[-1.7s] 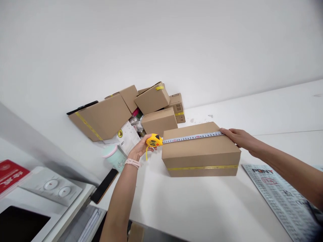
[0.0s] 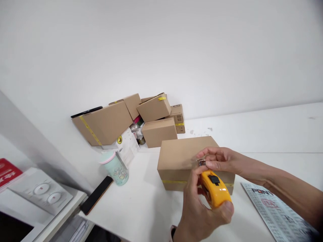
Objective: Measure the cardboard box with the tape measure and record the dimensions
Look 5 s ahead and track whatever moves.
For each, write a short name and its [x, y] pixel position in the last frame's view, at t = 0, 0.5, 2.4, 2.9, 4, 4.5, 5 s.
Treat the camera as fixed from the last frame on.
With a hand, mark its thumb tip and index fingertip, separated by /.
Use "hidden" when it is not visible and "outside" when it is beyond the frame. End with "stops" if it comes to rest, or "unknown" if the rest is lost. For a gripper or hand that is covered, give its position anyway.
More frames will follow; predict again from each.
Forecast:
yellow tape measure: [216, 190] [221, 203] [226, 230] [212, 204] [150, 178] [183, 205] [227, 241]
flat cardboard box with yellow tape stripe: [193, 163] [193, 163] [193, 163] [193, 163] [203, 171] [203, 165] [202, 165]
left hand: [231, 205]/[211, 170] [241, 231]/[211, 176] [218, 210]/[219, 193] [205, 187]/[209, 179] [144, 185]/[152, 162] unknown
right hand: [204, 162]/[197, 161] [210, 176]/[199, 169] [195, 140]/[199, 142] [195, 139]/[198, 142] [223, 142]/[220, 146] [219, 137]/[206, 131] [218, 141]/[197, 138]

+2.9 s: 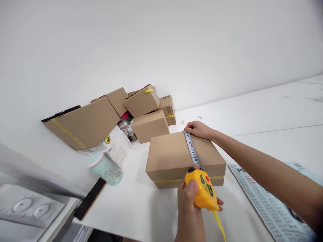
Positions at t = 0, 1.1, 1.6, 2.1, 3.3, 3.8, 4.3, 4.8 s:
yellow tape measure: [202, 190] [139, 177] [174, 198] [215, 223] outside outside [171, 167] [172, 143]
flat cardboard box with yellow tape stripe: [184, 159] [192, 162] [191, 156] [191, 156] [186, 155] stops
black and clear pen: [291, 212] [291, 212] [291, 212] [291, 212] [291, 212] [291, 212] [291, 212] outside
left hand: [193, 178]/[198, 168] [128, 187]/[139, 160] unknown
right hand: [184, 130]/[187, 133] [208, 130]/[207, 134] [205, 126]/[193, 121] [204, 129]/[184, 129] [285, 183]/[273, 182] outside [294, 175]/[270, 173] [309, 175]/[312, 180]

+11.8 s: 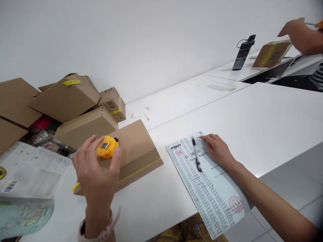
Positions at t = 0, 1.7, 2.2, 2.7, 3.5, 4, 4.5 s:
yellow tape measure: [107, 147] [72, 167] [81, 163] [79, 162] [130, 173] [139, 161] [150, 190]
left hand: [118, 148]/[105, 138] [59, 166]/[70, 162] [64, 165]/[75, 161] unknown
right hand: [209, 143]/[199, 139] [140, 129]/[146, 137] [140, 130]/[144, 137] [139, 131]/[145, 138] [119, 118]/[124, 126] [118, 126]/[122, 132] [121, 128]/[123, 130]

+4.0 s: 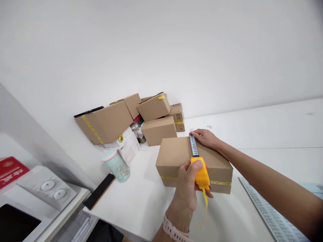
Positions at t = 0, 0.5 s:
yellow tape measure: [200, 173] [210, 211]
left hand: [202, 160]/[204, 166] [209, 200]/[209, 184]

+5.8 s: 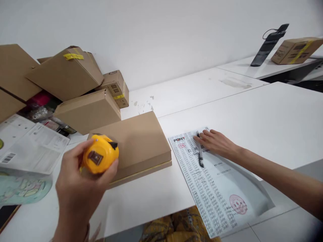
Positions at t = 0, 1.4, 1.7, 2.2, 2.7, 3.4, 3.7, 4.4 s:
yellow tape measure: [100, 155] [100, 135] stops
black and clear pen: [200, 150] [231, 147] [230, 147] [230, 146] stops
left hand: [116, 157]/[89, 141] [213, 177]/[204, 159] stops
right hand: [206, 137]/[195, 139] [202, 146]/[208, 152] [200, 146]/[206, 152] [201, 147]/[207, 152] stops

